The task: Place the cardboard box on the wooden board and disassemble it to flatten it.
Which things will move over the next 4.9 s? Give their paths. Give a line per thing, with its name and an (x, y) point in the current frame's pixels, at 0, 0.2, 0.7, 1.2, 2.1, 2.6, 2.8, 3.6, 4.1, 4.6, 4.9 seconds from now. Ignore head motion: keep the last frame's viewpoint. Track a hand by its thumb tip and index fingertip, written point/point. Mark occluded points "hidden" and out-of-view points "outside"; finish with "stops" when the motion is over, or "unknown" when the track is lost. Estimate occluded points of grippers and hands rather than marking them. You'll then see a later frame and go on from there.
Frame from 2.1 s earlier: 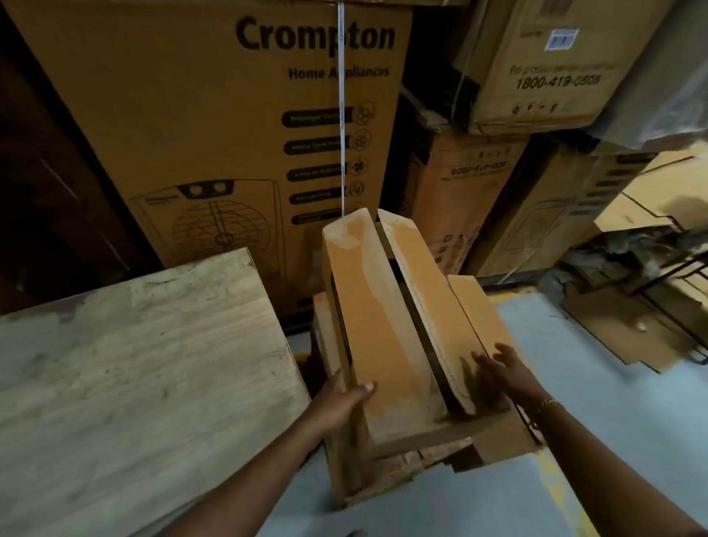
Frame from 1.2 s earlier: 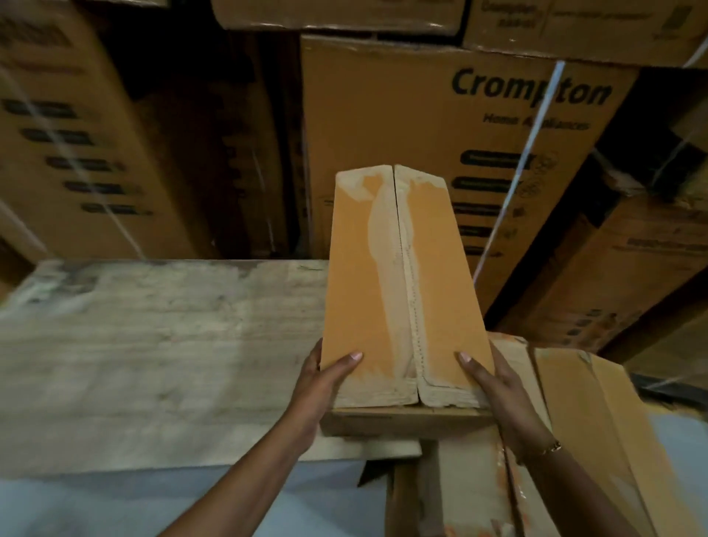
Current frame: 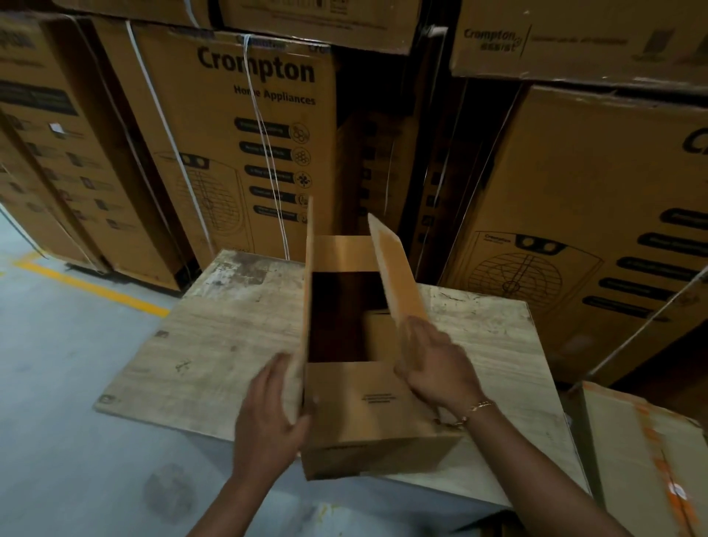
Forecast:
orange-brown Crompton cardboard box: (365, 349) (368, 345) (375, 347) (384, 355) (368, 348) (376, 335) (371, 320) (368, 333) (371, 365) (377, 319) (332, 297)
left hand: (312, 395)/(288, 351) (255, 385)/(210, 351) (324, 397)/(296, 395) (320, 413)/(298, 395) (331, 323)/(294, 299) (312, 326)/(299, 296) (314, 326)/(299, 295) (321, 316)/(306, 297) (322, 445)/(302, 421) (323, 398)/(318, 394) (300, 331)/(307, 339)
right hand: (396, 363)/(407, 313) (485, 351)/(484, 304) (427, 370)/(434, 356) (451, 415)/(438, 394) (419, 365)/(433, 347) (360, 278)/(376, 251) (372, 246)/(380, 218) (411, 324)/(422, 287) (448, 424)/(438, 389) (367, 350)/(387, 311) (301, 333)/(312, 317)

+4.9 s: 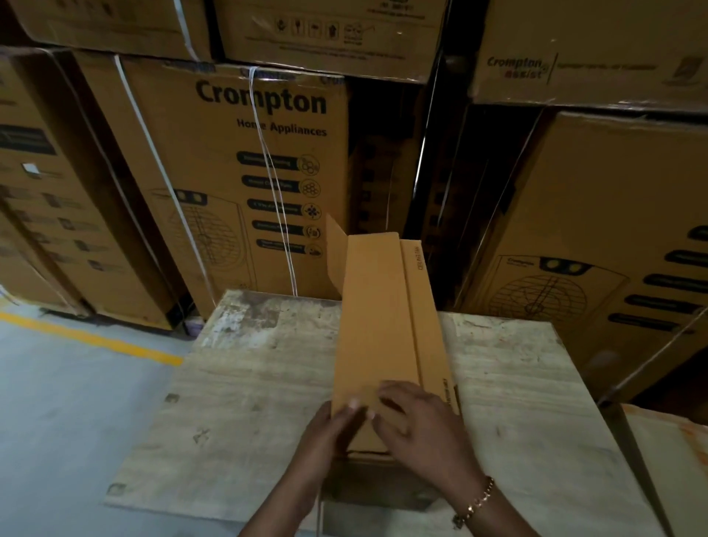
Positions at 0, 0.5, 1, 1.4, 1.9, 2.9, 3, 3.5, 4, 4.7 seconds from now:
orange-brown Crompton cardboard box: (389, 360) (403, 351) (382, 378) (381, 382) (397, 386) (415, 401) (415, 400) (403, 386) (337, 374) (377, 391)
left hand: (354, 402)/(360, 407) (353, 368)/(363, 388) (268, 410)/(293, 435) (370, 441)/(352, 377) (367, 462)/(377, 391) (360, 458)/(311, 418) (365, 453)/(317, 407) (353, 401)/(332, 379) (292, 342)/(281, 387) (317, 488)/(331, 398)
right hand: (371, 415)/(373, 388) (437, 409)/(455, 382) (340, 450)/(348, 403) (386, 415)/(434, 371) (431, 391)/(439, 369) (504, 384)/(509, 404) (508, 394)/(505, 407) (508, 424)/(499, 397) (451, 421)/(453, 393) (497, 474)/(495, 444)

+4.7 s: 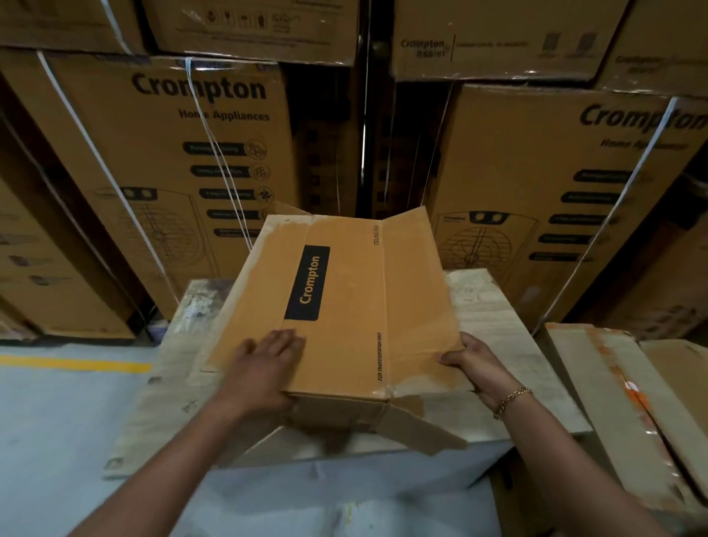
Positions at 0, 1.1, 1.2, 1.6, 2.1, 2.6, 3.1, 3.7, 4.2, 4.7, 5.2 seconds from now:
orange-brown Crompton cardboard box: (341, 319) (358, 302) (360, 308) (364, 374) (364, 374) (319, 375) (68, 414) outside outside (65, 435) (119, 451)
left hand: (302, 400)/(304, 331) (242, 346)/(263, 328) (247, 362)/(267, 341) (257, 509)/(290, 470) (278, 449)/(272, 452) (209, 456)/(210, 453) outside outside outside outside (31, 512)/(36, 511)
right hand: (438, 361)/(437, 343) (477, 340)/(453, 321) (484, 361)/(459, 339) (477, 497)/(453, 471) (454, 428)/(465, 438) (425, 432)/(427, 427) (190, 437)/(188, 437) (66, 403)/(75, 404) (59, 428)/(76, 434) (113, 450)/(131, 451) (151, 501)/(167, 494)

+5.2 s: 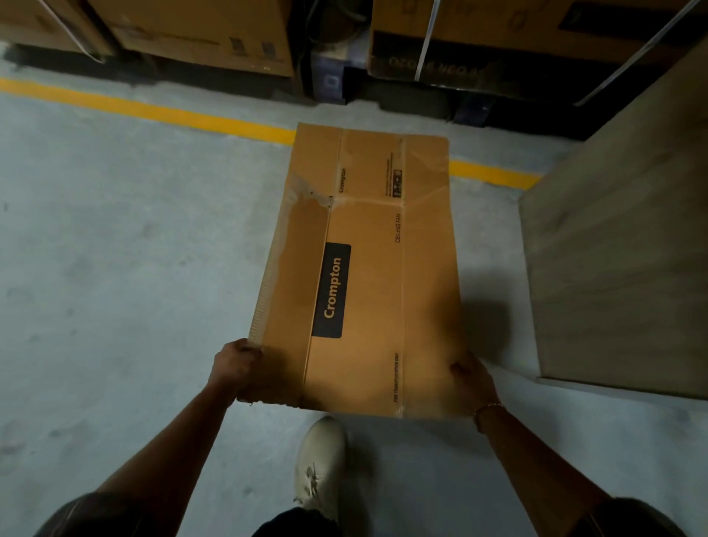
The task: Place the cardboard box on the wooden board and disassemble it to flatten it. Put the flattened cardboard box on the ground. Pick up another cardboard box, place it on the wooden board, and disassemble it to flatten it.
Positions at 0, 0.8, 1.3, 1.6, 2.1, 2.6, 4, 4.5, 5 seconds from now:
orange-brown Crompton cardboard box: (363, 275) (292, 346) stops
left hand: (259, 354)/(262, 350) (283, 296)/(251, 271) unknown
right hand: (454, 365)/(464, 354) (460, 325)/(480, 306) unknown

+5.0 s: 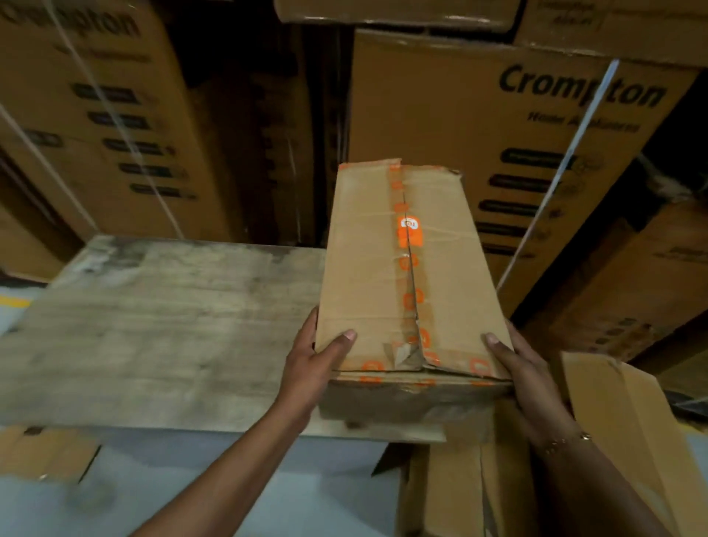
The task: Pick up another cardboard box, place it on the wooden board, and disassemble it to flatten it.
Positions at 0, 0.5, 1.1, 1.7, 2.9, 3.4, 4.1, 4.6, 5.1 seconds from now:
tan cardboard box with orange tape: (412, 282) (265, 316) (263, 314) (239, 313) (259, 313) (257, 331) (252, 328) (279, 319) (281, 308)
left hand: (353, 332)/(338, 303) (215, 369)/(194, 337) (163, 381)/(173, 380) (176, 376)/(160, 367) (173, 303)/(187, 330) (210, 434)/(186, 335) (209, 338)/(159, 302) (200, 293)/(177, 259) (199, 291)/(178, 258)
right hand: (489, 337)/(488, 311) (313, 343)/(323, 321) (304, 351)/(319, 310) (247, 376)/(246, 358) (344, 326)/(347, 332) (297, 409)/(324, 321) (292, 382)/(322, 310) (259, 275)/(276, 243) (282, 225)/(284, 201)

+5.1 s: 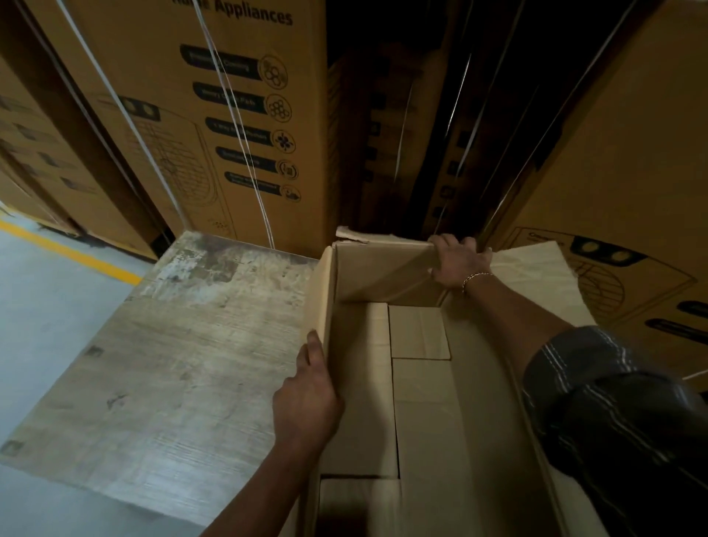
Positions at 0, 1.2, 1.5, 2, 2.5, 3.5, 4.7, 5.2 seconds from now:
tan cardboard box with orange tape: (415, 393) (442, 518) (458, 524) (389, 443) (334, 416) (288, 404) (271, 447) (258, 508)
left hand: (331, 379)/(307, 327) outside outside (281, 494)/(290, 507) (279, 447)/(282, 431) (136, 446)/(151, 466) outside/(260, 420) outside/(223, 484)
right hand: (427, 274)/(431, 238) outside outside outside/(378, 485) (382, 514)/(443, 455) (249, 468)/(300, 386) (290, 461)/(320, 374) (321, 464)/(328, 395)

